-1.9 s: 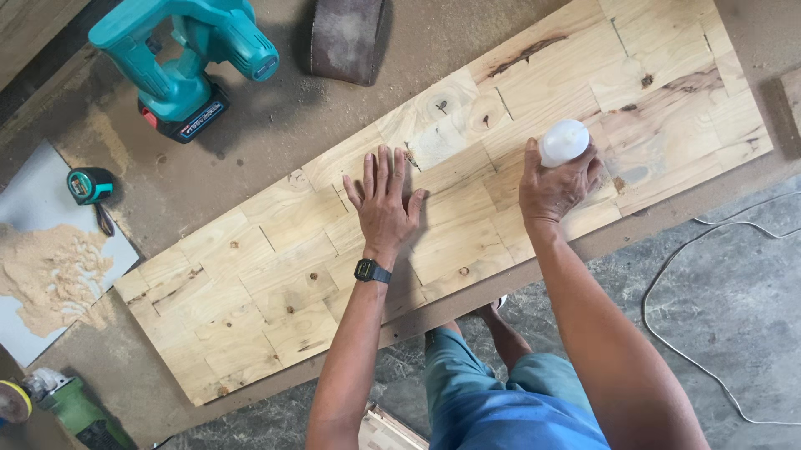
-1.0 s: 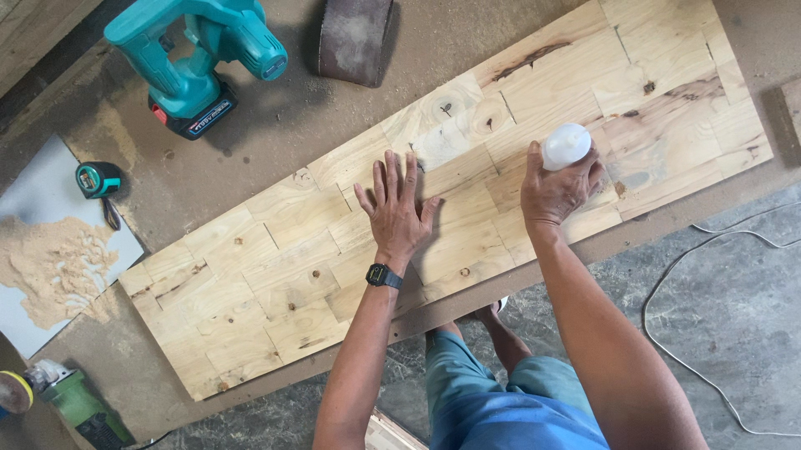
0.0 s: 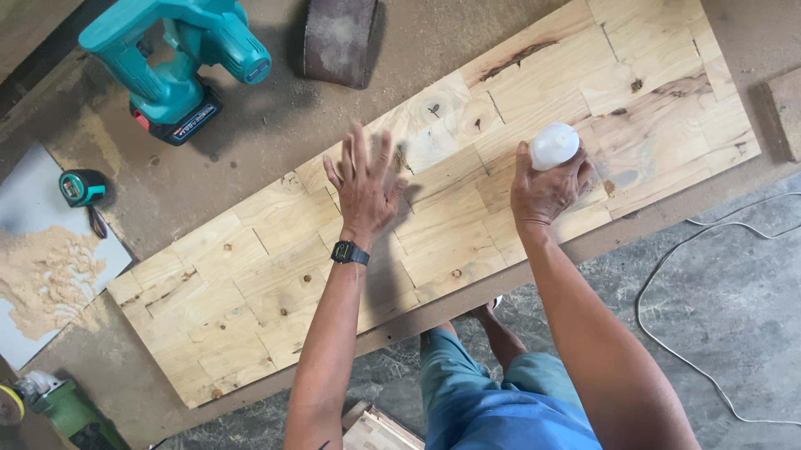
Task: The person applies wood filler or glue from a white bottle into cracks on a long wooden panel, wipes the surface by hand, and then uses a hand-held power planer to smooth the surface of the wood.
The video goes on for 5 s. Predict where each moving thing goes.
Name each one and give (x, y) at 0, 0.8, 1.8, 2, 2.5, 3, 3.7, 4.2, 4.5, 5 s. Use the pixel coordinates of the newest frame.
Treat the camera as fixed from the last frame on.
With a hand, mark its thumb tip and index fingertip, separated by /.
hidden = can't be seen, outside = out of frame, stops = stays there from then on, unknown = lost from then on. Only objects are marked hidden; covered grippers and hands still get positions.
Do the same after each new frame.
white glue bottle: (554, 146) (475, 214) (464, 198) (462, 197) (461, 196) (462, 195) (461, 196) (463, 199) stops
left hand: (408, 179)/(387, 133) (350, 250)/(312, 237) stops
right hand: (518, 150)/(571, 140) (462, 236)/(479, 205) (452, 205)/(463, 199) (450, 205)/(461, 200) (449, 203)/(461, 197) (449, 200)/(461, 195) (449, 203)/(461, 196) (451, 207)/(462, 201) stops

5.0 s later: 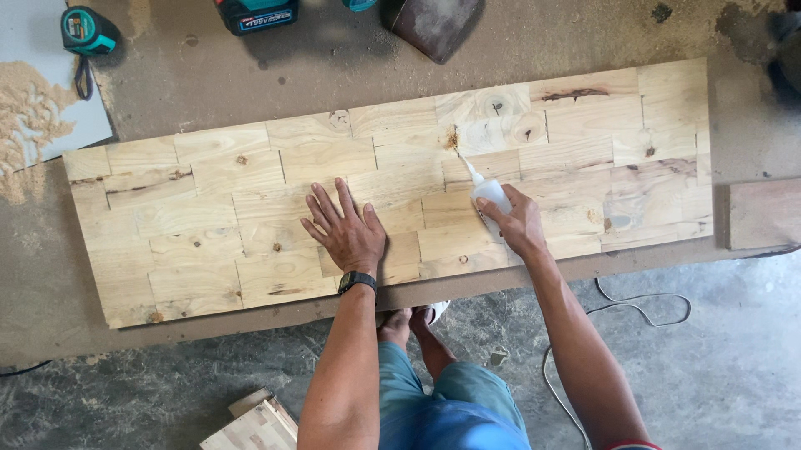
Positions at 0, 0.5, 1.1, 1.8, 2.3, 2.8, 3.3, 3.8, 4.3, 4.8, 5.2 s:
white glue bottle: (489, 198) (488, 190) (489, 189) (506, 213) (504, 203) (506, 236) (568, 253) (560, 228) (565, 226) stops
left hand: (370, 207)/(339, 180) (369, 207)/(338, 180) (369, 208)/(338, 181) (373, 206)/(337, 178) (203, 211)/(202, 187) (6, 98)/outside (84, 107)/(86, 116) (508, 151)/(499, 152) (539, 142)/(537, 133) (532, 135)/(549, 79) (546, 145)/(558, 75)
right hand: (478, 200)/(485, 199) (478, 190)/(484, 190) (478, 190)/(484, 191) (483, 215)/(515, 201) (486, 191)/(520, 197) (487, 218)/(525, 238) (546, 221)/(583, 250) (541, 209)/(575, 231) (548, 208)/(580, 225) stops

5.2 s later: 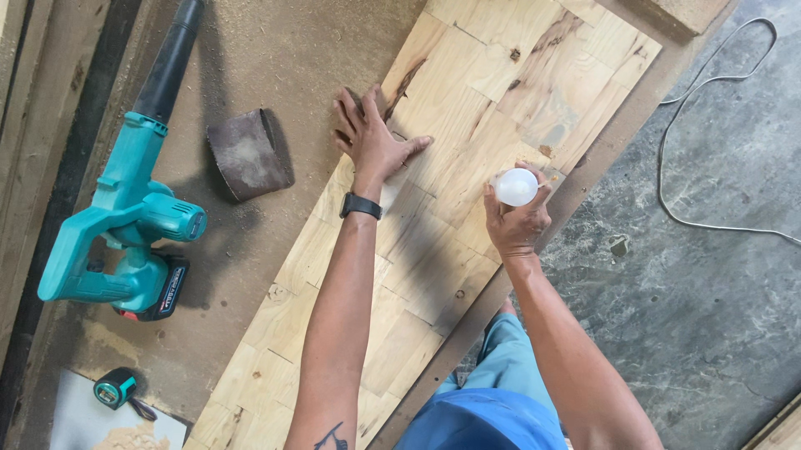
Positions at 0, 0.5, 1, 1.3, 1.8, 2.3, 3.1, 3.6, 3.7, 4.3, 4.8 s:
white glue bottle: (516, 188) (517, 187) (519, 187) (517, 186) (518, 186) (519, 185) (519, 186) (517, 184) (513, 186) (490, 151) (483, 145)
left hand: (430, 143)/(378, 86) (407, 134)/(381, 83) (436, 147)/(375, 83) (426, 155)/(379, 83) (421, 139)/(379, 85) (409, 119)/(379, 83) (381, 115)/(377, 94) (379, 285)/(361, 284) (383, 281)/(359, 282) stops
right hand: (485, 186)/(528, 174) (490, 183)/(530, 172) (490, 183)/(530, 172) (490, 183)/(530, 172) (490, 182)/(531, 171) (490, 182)/(528, 169) (488, 186)/(531, 170) (486, 190)/(529, 169) (484, 203)/(521, 171) (484, 163)/(490, 150) (475, 154)/(481, 146)

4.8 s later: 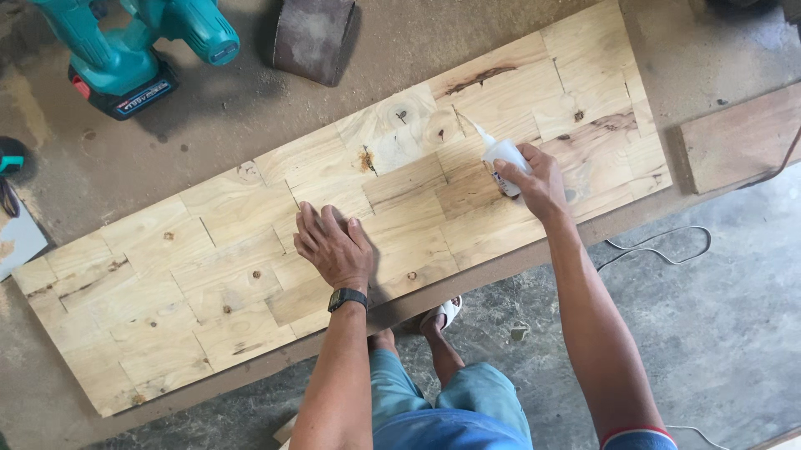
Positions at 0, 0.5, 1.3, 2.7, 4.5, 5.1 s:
white glue bottle: (504, 162) (505, 164) (512, 178) (510, 166) (458, 211) (465, 211)
left hand: (352, 219)/(329, 208) (353, 219)/(329, 207) (353, 218)/(329, 207) (353, 219)/(331, 207) outside (452, 96)/(449, 91)
right hand: (495, 165)/(502, 163) (495, 164)/(502, 165) (500, 180)/(507, 180) (503, 169)/(509, 160) (428, 198)/(475, 206) (443, 201)/(480, 200)

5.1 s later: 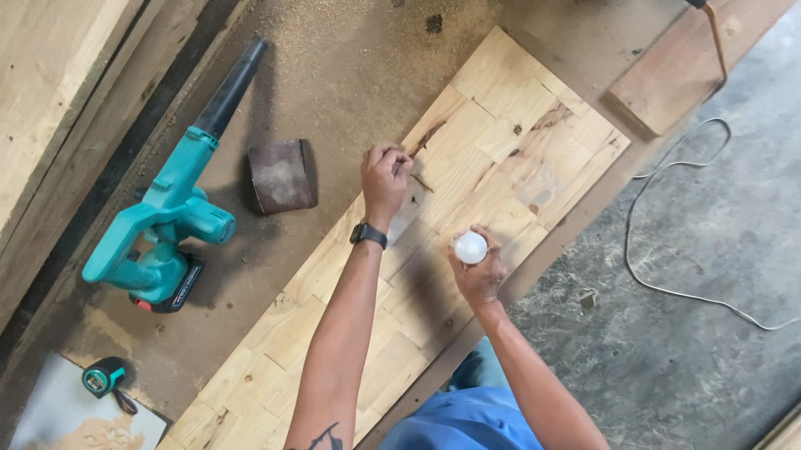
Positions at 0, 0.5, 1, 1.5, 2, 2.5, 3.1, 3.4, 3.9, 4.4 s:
white glue bottle: (471, 247) (469, 249) (468, 248) (469, 248) (468, 247) (466, 224) (467, 195) stops
left hand: (412, 162)/(407, 161) (428, 151)/(419, 135) (434, 138)/(416, 119) (430, 135)/(415, 121) (440, 134)/(414, 122) (335, 268)/(326, 259) (371, 321)/(360, 310) stops
right hand: (448, 248)/(478, 233) (443, 248)/(477, 233) (444, 247)/(478, 233) (443, 245)/(478, 231) (443, 244)/(477, 231) (449, 234)/(474, 213) (455, 207)/(471, 197) stops

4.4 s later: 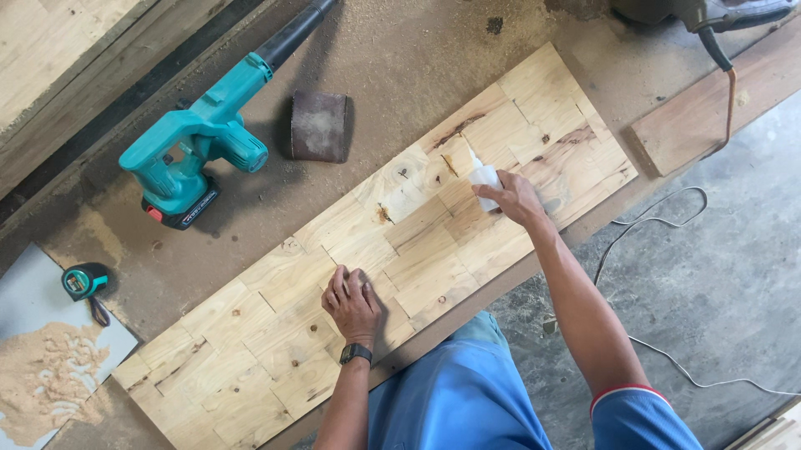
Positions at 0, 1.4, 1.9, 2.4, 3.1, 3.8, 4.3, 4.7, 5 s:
white glue bottle: (486, 184) (490, 221) (493, 251) (450, 281) (344, 304) (291, 432) outside outside outside
dark brown sanding belt: (320, 126) (320, 126) (320, 126) (320, 126) (320, 126) (320, 126) (330, 153) (202, 444) outside
left hand: (366, 284)/(357, 271) (354, 288)/(353, 279) (90, 358)/(88, 352) (61, 362)/(65, 358) (251, 342)/(242, 326) (304, 415)/(283, 424) outside outside outside
right hand: (472, 190)/(485, 190) (465, 226)/(496, 209) (476, 243)/(510, 249) (431, 288)/(457, 270) (324, 325)/(349, 287) (345, 120)/(381, 86) (341, 142)/(341, 139) (255, 411)/(255, 404) outside

